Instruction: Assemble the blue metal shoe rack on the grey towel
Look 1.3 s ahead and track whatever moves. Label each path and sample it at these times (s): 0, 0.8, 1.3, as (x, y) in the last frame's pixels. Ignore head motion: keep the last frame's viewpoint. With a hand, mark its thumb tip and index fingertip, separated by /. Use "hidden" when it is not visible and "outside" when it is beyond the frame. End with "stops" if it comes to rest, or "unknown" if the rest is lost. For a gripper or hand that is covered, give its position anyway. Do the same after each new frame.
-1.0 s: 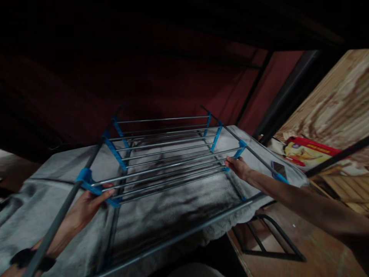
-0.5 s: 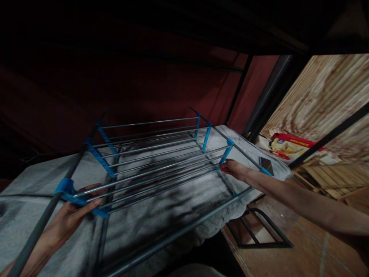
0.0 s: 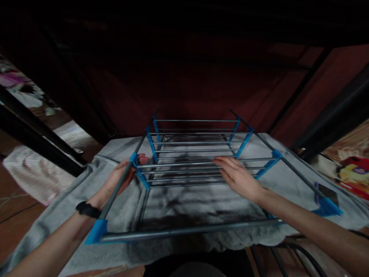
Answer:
left hand: (139, 168)/(143, 156) (143, 154)/(143, 159) (143, 151)/(144, 160)
right hand: (224, 172)/(212, 163) (188, 165)/(189, 165) (187, 165)/(189, 166)

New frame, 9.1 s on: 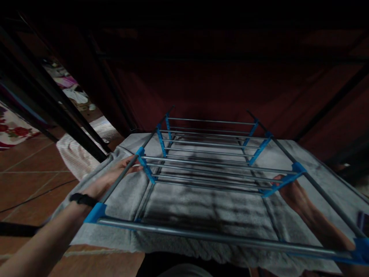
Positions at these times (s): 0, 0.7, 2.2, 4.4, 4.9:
blue metal shoe rack: (209, 171) (209, 170) (209, 171) (211, 175) (218, 182)
left hand: (144, 163)/(146, 162) (153, 166)/(153, 164) (154, 168)/(153, 168) (239, 271)/(265, 263) (271, 245)/(292, 234)
right hand: (290, 178)/(280, 180) (284, 177)/(278, 181) (284, 177)/(278, 180) outside/(353, 228) outside/(342, 222)

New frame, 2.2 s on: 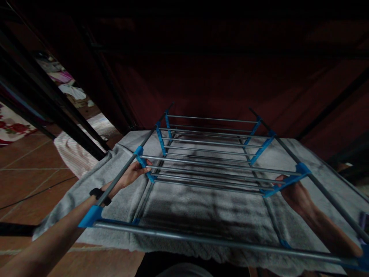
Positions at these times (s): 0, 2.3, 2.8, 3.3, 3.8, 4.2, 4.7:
blue metal shoe rack: (209, 171) (212, 175) (219, 184) (209, 177) (207, 179) (208, 176) (210, 177)
left hand: (153, 168)/(151, 168) outside/(270, 274) (273, 249)/(295, 238) (305, 265)/(321, 256) (312, 269)/(316, 256) (306, 266)/(318, 251) (306, 257)/(323, 248)
right hand: (286, 177)/(280, 180) outside/(359, 232) outside/(347, 226) outside/(368, 243) outside/(366, 245) outside/(359, 243) outside/(339, 232)

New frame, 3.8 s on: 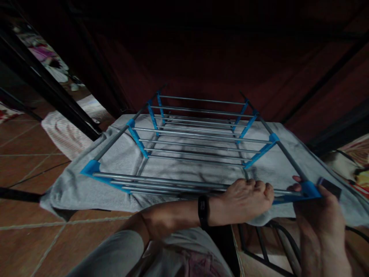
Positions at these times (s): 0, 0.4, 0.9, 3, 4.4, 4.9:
left hand: (265, 197)/(270, 190) (263, 197)/(272, 189) (265, 194)/(277, 188) (265, 194)/(278, 184) (231, 187)/(230, 191) (222, 189)/(228, 183)
right hand: (319, 187)/(307, 184) (319, 187)/(302, 184) (319, 185)/(292, 179) (319, 182)/(292, 178) (314, 177)/(293, 177) (314, 177)/(293, 179)

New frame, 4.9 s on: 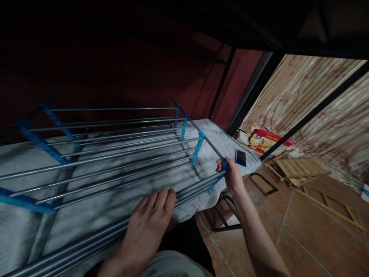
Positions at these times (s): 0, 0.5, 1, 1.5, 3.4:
blue metal shoe rack: (135, 168) (134, 168) (134, 168) (135, 169) (122, 173)
left hand: (170, 203)/(174, 193) (169, 203)/(171, 202) (169, 202)/(172, 205) (170, 202)/(172, 205) (144, 219)/(145, 218)

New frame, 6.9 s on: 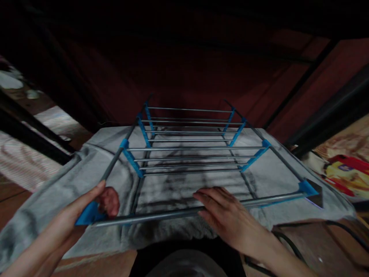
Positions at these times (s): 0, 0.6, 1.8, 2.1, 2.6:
blue metal shoe rack: (191, 158) (190, 169) stops
left hand: (110, 181)/(112, 207) (108, 185)/(121, 201) (119, 179)/(125, 210) (119, 179)/(126, 208) (125, 179)/(127, 209)
right hand: (202, 214)/(192, 197) (177, 216)/(164, 207) (183, 216)/(167, 208) stops

